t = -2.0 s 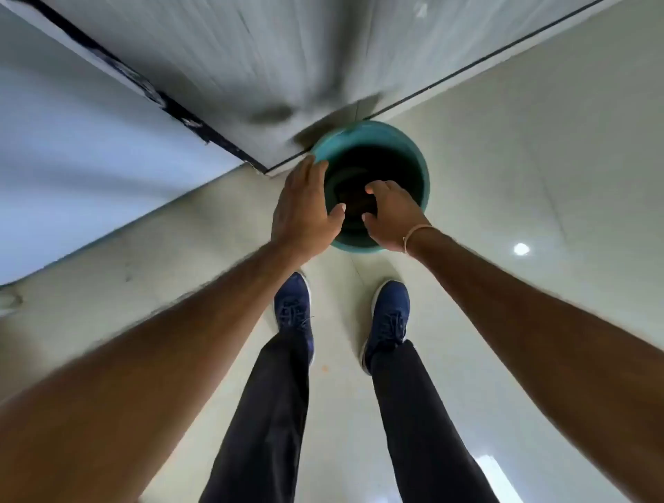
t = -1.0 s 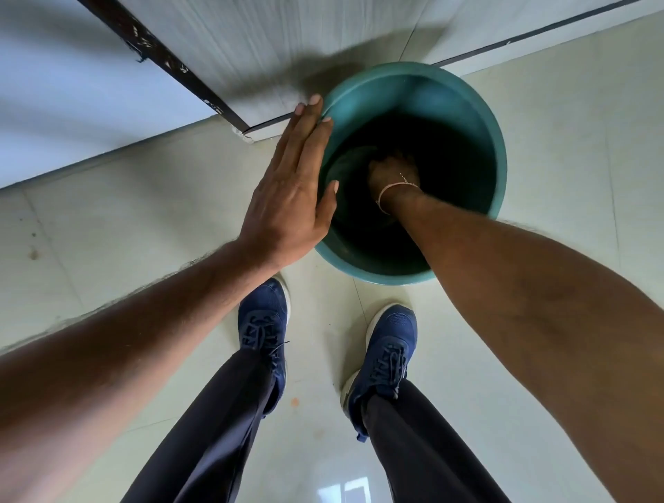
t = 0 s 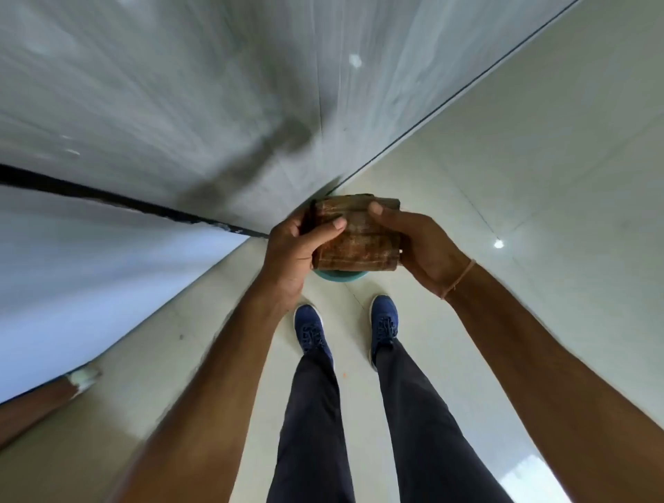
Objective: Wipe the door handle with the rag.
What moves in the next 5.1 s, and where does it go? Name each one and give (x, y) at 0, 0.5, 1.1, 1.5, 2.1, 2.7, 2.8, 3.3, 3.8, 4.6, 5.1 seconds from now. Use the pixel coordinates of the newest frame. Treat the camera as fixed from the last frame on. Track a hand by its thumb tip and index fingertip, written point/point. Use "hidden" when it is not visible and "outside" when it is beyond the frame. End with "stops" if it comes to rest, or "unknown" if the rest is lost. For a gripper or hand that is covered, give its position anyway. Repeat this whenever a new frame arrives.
brown folded rag: (356, 234) (260, 338) outside hidden hidden hidden hidden hidden hidden hidden hidden
left hand: (343, 224)/(341, 209) (160, 335)/(164, 300) unknown
right hand: (366, 213)/(356, 218) (264, 362)/(259, 298) unknown

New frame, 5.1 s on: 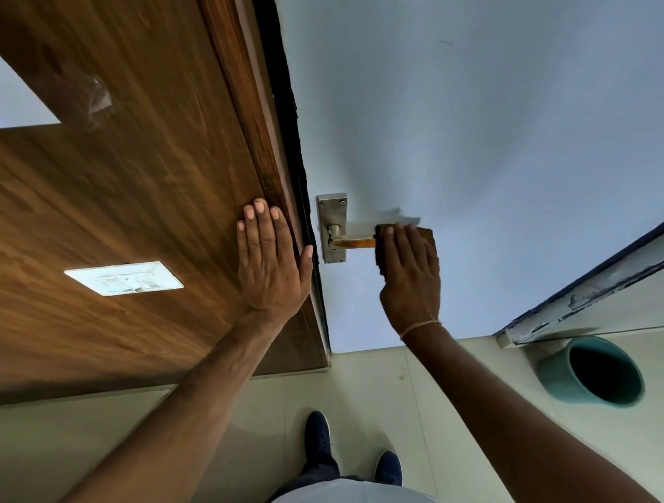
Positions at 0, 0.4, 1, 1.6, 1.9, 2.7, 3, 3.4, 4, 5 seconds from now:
brown folded rag: (400, 239) (391, 240) (358, 238) (392, 236) (389, 236) (358, 228) (364, 229) (368, 232) (390, 234) (375, 231)
right hand: (404, 270)/(399, 231) (382, 268)/(372, 230) (361, 266)/(332, 235) (385, 260)/(374, 223) (376, 258)/(365, 224) (355, 263)/(327, 247) (365, 261)/(335, 250) (368, 264)/(339, 251) (389, 268)/(364, 250) (373, 263)/(366, 224)

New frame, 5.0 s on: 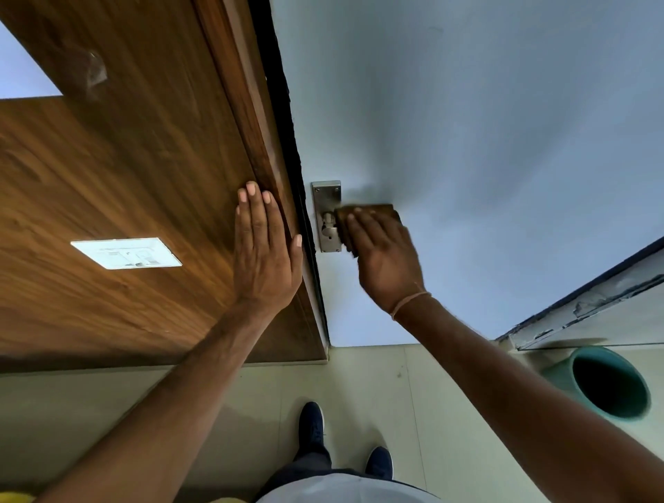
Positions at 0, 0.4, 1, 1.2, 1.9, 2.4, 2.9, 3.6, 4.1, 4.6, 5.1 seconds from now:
brown folded rag: (366, 220) (338, 223) (381, 224) (392, 225) (343, 246) (335, 233) (330, 234) (387, 228) (353, 216) (355, 222) (352, 212)
right hand: (363, 252)/(358, 213) (343, 240)/(345, 223) (351, 234)/(359, 223) (367, 235)/(369, 222) (367, 243)/(355, 224) (331, 242)/(332, 224) (330, 243)/(333, 224) (380, 243)/(374, 227) (319, 237)/(317, 230) (351, 236)/(345, 215) (321, 244)/(311, 233)

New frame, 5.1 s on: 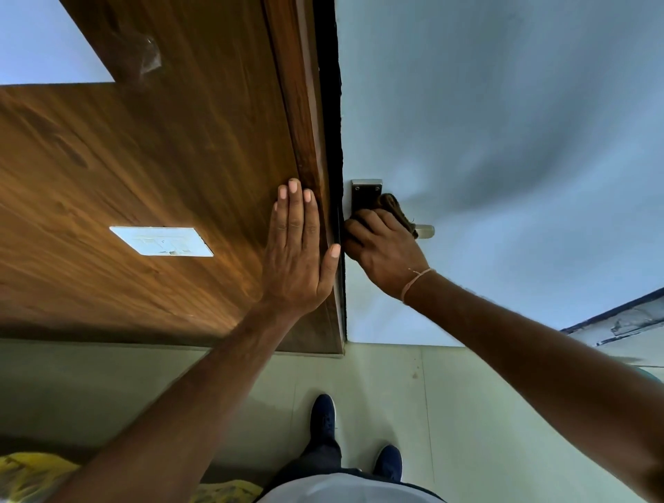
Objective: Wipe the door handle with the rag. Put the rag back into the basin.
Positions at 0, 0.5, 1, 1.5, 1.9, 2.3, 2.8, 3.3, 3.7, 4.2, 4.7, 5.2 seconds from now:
brown folded rag: (390, 213) (418, 240) (357, 229) (375, 234) (397, 241) (435, 269) (507, 316) outside outside outside outside (622, 403)
left hand: (330, 238)/(301, 192) (333, 237)/(300, 191) (331, 239)/(302, 192) (325, 239)/(302, 191) (327, 241)/(304, 193) (347, 248)/(320, 199) (489, 267)/(480, 297) outside outside outside outside (629, 399)/(620, 380)
right hand: (356, 244)/(345, 232) (415, 242)/(430, 223) (367, 243)/(368, 220) (392, 254)/(386, 216) (401, 245)/(382, 238) (437, 263)/(443, 250) (543, 296)/(510, 287) outside outside outside outside (634, 408)/(632, 400)

